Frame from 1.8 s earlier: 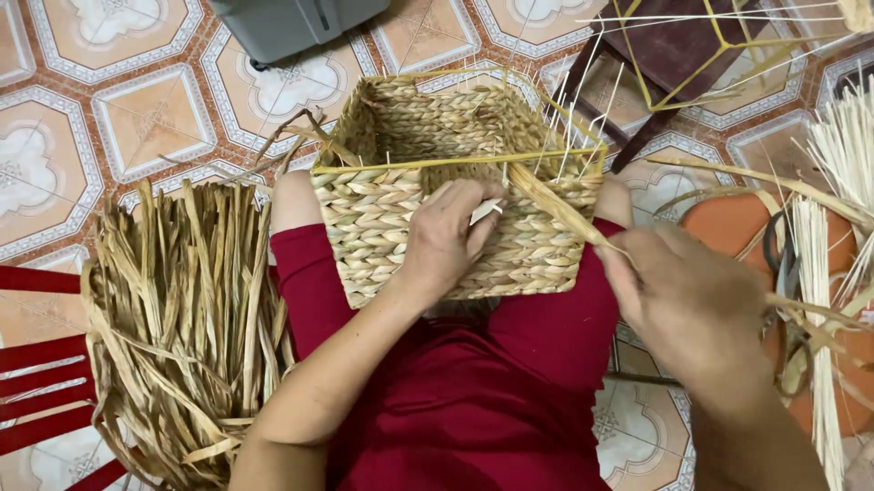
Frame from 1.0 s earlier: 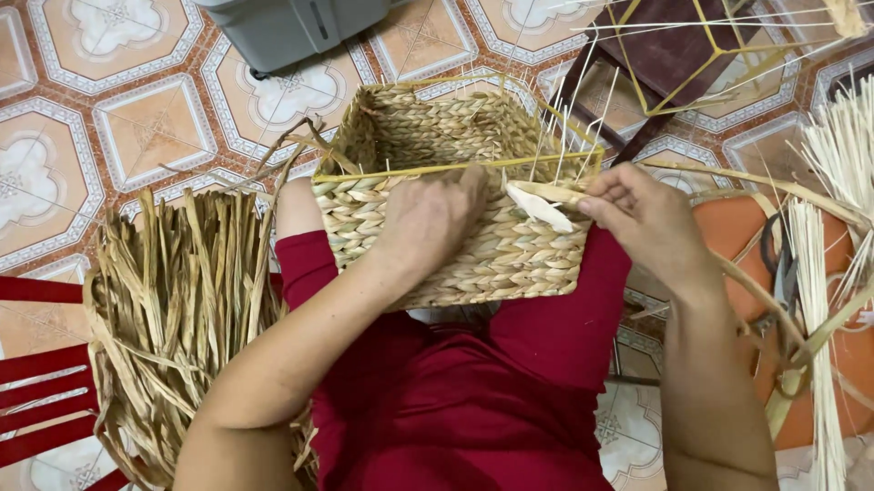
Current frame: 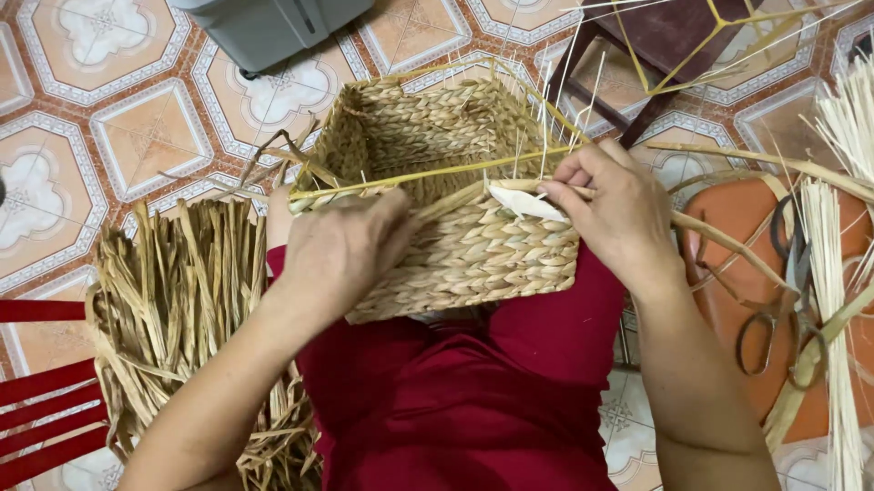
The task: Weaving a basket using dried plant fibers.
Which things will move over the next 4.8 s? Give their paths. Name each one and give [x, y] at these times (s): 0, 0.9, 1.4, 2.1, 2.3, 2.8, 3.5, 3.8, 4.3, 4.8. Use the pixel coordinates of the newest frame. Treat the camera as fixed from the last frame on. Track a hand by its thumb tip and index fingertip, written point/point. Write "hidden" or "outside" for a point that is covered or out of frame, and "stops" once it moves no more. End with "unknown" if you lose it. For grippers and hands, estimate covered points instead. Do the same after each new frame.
thin dark-tipped fiber strand: [696, 226] [615, 187] [620, 188] [589, 190] [581, 190] [559, 192] [625, 188] [581, 202] [671, 239] [580, 216]
wide dried fiber strand: [444, 207] [469, 335] [669, 298] [685, 328] [685, 332] [608, 298] [535, 223] [552, 222] [638, 188] [654, 185]
left hand: [414, 227]/[395, 226] [462, 485]/[436, 466] [492, 212]/[519, 166] [503, 193]/[501, 180] [500, 190]/[495, 175] [508, 195]/[531, 165] [525, 169]/[519, 161] [528, 169]/[520, 173] [530, 184]/[519, 181] [540, 176]/[532, 178]
right hand: [545, 192]/[565, 185] [477, 258]/[507, 185] [541, 217]/[541, 200] [546, 188]/[530, 159] [527, 190]/[524, 173] [541, 219]/[564, 175] [547, 227]/[569, 209] [570, 242]/[574, 220] [563, 180]/[560, 166] [571, 208]/[568, 200]

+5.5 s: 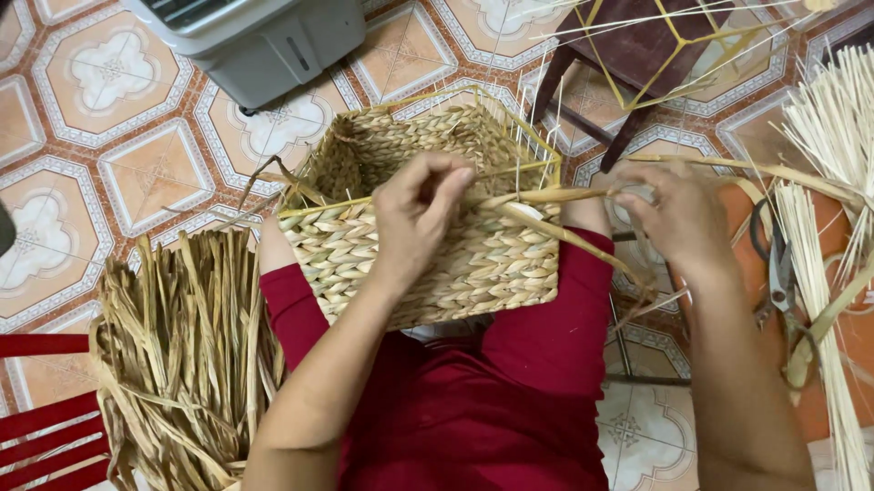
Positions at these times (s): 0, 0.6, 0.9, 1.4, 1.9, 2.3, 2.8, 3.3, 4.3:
thin dark-tipped fiber strand: [574, 240] [623, 241] [652, 242] [588, 239] [581, 232] [609, 247] [664, 241] [622, 219] [643, 155]
wide dried fiber strand: [587, 194] [659, 206] [696, 152] [595, 189] [574, 181] [641, 180] [624, 187] [608, 194] [603, 241]
left hand: [479, 177]/[484, 167] [534, 192]/[517, 194] [522, 188]/[514, 185] [542, 188]/[545, 185] [483, 177]/[489, 168] [534, 184]/[532, 170] [547, 214]/[542, 202] [544, 214]/[535, 201] [503, 188]/[482, 122]
right hand: [615, 200]/[620, 189] [573, 208]/[572, 192] [554, 186]/[552, 163] [580, 201]/[587, 167] [588, 187]/[590, 180] [664, 298]/[655, 255] [734, 135]/[731, 130] [557, 184]/[562, 167] [682, 142]/[682, 147]

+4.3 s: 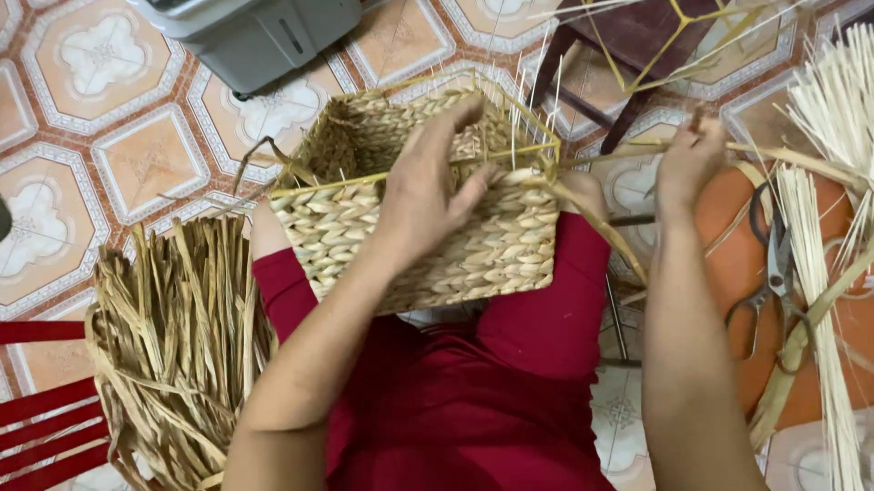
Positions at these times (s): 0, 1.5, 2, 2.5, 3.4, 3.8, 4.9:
woven rectangular basket: [417, 202] [416, 202] [404, 175] [449, 147] [405, 197] stops
thin dark-tipped fiber strand: [642, 145] hidden hidden [490, 121] [397, 237] [378, 229] [357, 245]
wide dried fiber strand: [601, 229] hidden [339, 43] [282, 62] [320, 189] [350, 199] [269, 140]
left hand: [500, 175]/[480, 107] [561, 162]/[560, 131] [315, 62]/[302, 53] [247, 37]/[245, 57] [253, 199]/[256, 178] [279, 206]/[269, 193] [275, 188]/[282, 189]
right hand: [682, 132]/[681, 136] [560, 151]/[559, 139] [619, 136]/[631, 115] [632, 181]/[657, 157] [475, 252]/[466, 226] [364, 198]/[355, 198] [311, 196]/[313, 196]

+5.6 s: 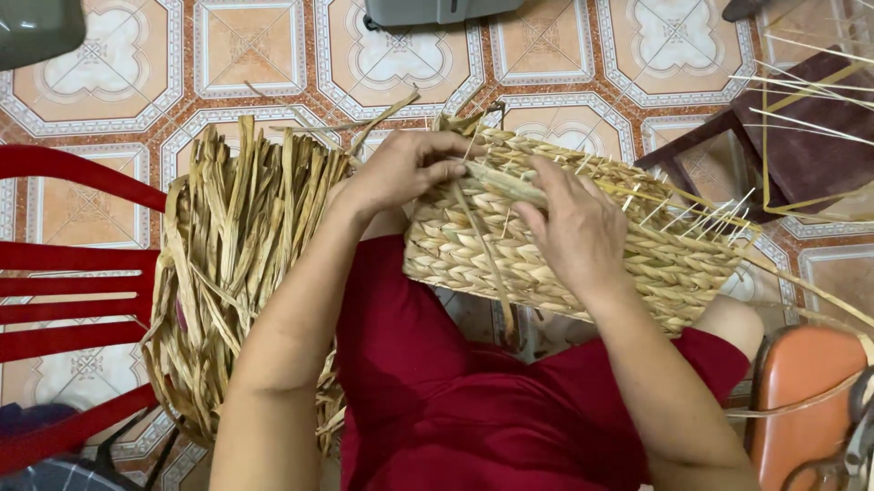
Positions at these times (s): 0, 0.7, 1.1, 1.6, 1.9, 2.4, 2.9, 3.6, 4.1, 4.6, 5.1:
thin dark-tipped fiber strand: [485, 252] [554, 210] [540, 121] [543, 204] [536, 206] [583, 260] [583, 260] [583, 260] [544, 216] [546, 176] [559, 194]
wide dried fiber strand: [512, 187] [522, 178] [475, 187] [519, 217] [514, 218] [553, 209] [524, 133] [536, 194] [541, 197] [516, 205] [536, 228]
left hand: [461, 163]/[475, 153] [481, 176]/[479, 169] [470, 159]/[468, 158] [486, 168]/[496, 164] [465, 143]/[470, 140] [497, 188]/[497, 173] [489, 167]/[486, 163] [506, 170]/[511, 167] [508, 182]/[511, 170] [509, 174]/[503, 171] [522, 175]/[516, 170]
right hand: [516, 203]/[532, 167] [558, 179]/[557, 163] [491, 172]/[491, 168] [547, 208]/[558, 185] [556, 226]/[563, 203] [557, 224]/[553, 207] [498, 183]/[499, 188] [554, 215]/[583, 220] [563, 233]/[562, 226] [530, 197]/[532, 196] [557, 218]/[574, 188]

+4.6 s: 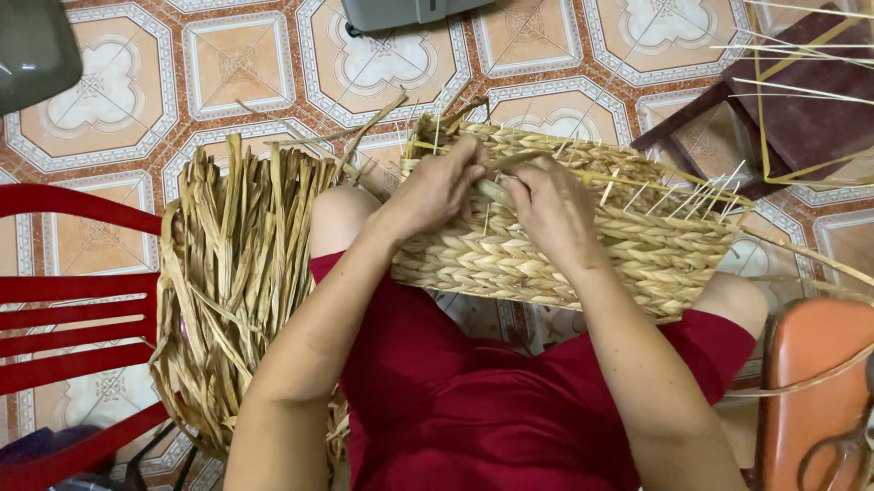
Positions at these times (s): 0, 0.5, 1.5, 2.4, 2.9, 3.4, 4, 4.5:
thin dark-tipped fiber strand: [519, 161] [534, 178] [539, 191] [545, 238] stops
wide dried fiber strand: [497, 194] [517, 215] [534, 198] [542, 184] [542, 186] stops
left hand: [483, 163]/[478, 161] [497, 163]/[491, 159] [510, 188]/[512, 169] [512, 169]/[521, 157] [512, 154]/[523, 139] [417, 189]/[419, 165] [264, 229]/[267, 234] [264, 238]/[250, 235]
right hand: [509, 184]/[512, 184] [537, 203]/[551, 171] [551, 206]/[552, 190] [546, 206]/[571, 176] [550, 190]/[564, 193] [595, 209]/[594, 194] [594, 220]/[591, 211] [586, 224]/[582, 213]

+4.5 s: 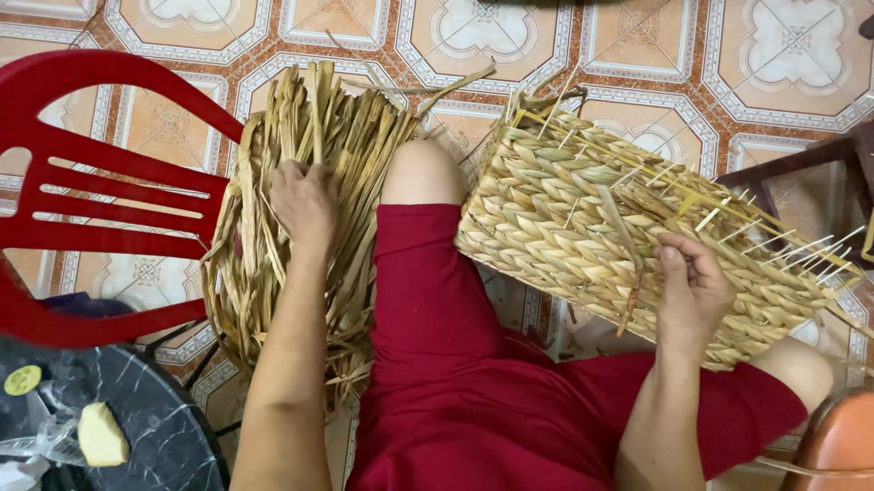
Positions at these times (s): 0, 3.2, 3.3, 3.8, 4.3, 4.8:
woven rectangular basket: [642, 229] [670, 240] [665, 238] [656, 231] stops
long dried fiber strand: [317, 136] [848, 475] outside [805, 343] [808, 326] [810, 328]
left hand: [337, 177]/[324, 171] [515, 189]/[526, 172] [581, 200]/[592, 186] [599, 190]/[605, 179] [596, 200]/[597, 193] [608, 180]/[608, 167]
right hand: [670, 250]/[669, 238] outside [815, 303]/[819, 286] [639, 204]/[650, 192] [615, 202]/[625, 181] [615, 228]/[642, 221]

